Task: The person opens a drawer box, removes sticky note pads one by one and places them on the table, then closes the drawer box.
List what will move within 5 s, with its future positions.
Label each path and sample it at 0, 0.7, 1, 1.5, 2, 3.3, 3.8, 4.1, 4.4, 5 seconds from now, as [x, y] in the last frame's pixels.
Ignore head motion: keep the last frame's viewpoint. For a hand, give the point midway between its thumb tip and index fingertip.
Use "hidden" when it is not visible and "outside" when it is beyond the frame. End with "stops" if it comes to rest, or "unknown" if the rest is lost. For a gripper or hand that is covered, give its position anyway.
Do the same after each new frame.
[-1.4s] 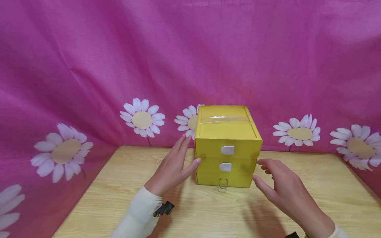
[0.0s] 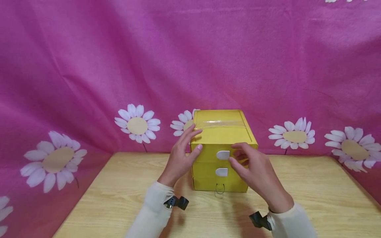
yellow drawer with white handle: [223, 153] [223, 153] [223, 153] [223, 153] [223, 154] [223, 156] [223, 157] [224, 159] stops
right hand: [231, 152] [228, 151] [227, 152] [228, 153] [228, 152] [228, 156] [228, 158] [229, 160] [228, 161] [229, 163]

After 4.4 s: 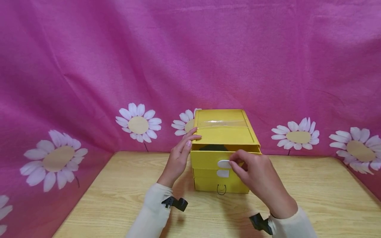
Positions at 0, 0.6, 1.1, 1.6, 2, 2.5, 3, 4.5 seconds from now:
yellow drawer with white handle: [225, 161] [225, 162] [225, 163] [225, 164] [226, 166] [226, 168] [226, 170] [227, 175]
right hand: [230, 161] [231, 164] [231, 165] [230, 167] [230, 169] [231, 173] [232, 176] [232, 186]

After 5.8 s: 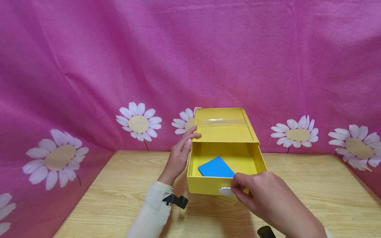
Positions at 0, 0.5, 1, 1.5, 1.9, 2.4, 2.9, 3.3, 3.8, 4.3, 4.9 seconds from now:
right hand: [233, 190] [232, 194] [233, 195] [233, 197] [233, 198] [235, 200] [236, 200] [237, 194] [234, 185] [229, 178] [218, 174]

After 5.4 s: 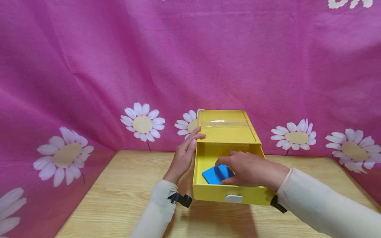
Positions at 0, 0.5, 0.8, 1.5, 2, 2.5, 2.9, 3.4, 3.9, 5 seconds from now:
blue sticky note pad: [220, 175] [219, 175] [219, 175] [220, 174] [221, 173] [221, 173] [223, 174] [226, 174] [228, 172] [227, 169]

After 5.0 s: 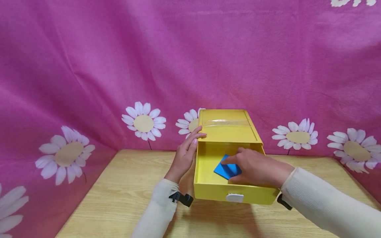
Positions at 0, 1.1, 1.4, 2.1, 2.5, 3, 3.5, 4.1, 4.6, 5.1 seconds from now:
blue sticky note pad: [229, 169] [229, 167] [228, 166] [231, 162] [237, 161] [250, 159] [262, 159] [275, 158] [288, 164] [289, 171]
right hand: [225, 172] [226, 168] [226, 166] [230, 163] [235, 162] [247, 160] [259, 159] [271, 157] [284, 159] [285, 166]

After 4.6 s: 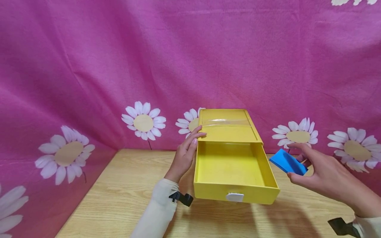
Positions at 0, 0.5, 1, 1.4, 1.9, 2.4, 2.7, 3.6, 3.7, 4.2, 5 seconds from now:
blue sticky note pad: [288, 163] [289, 170] [290, 176] [292, 179] [296, 182] [296, 183] [296, 184] [295, 188] [295, 188] [294, 191] [292, 194]
right hand: [284, 159] [285, 166] [285, 170] [287, 173] [292, 177] [293, 179] [293, 180] [293, 185] [292, 186] [292, 190] [288, 195]

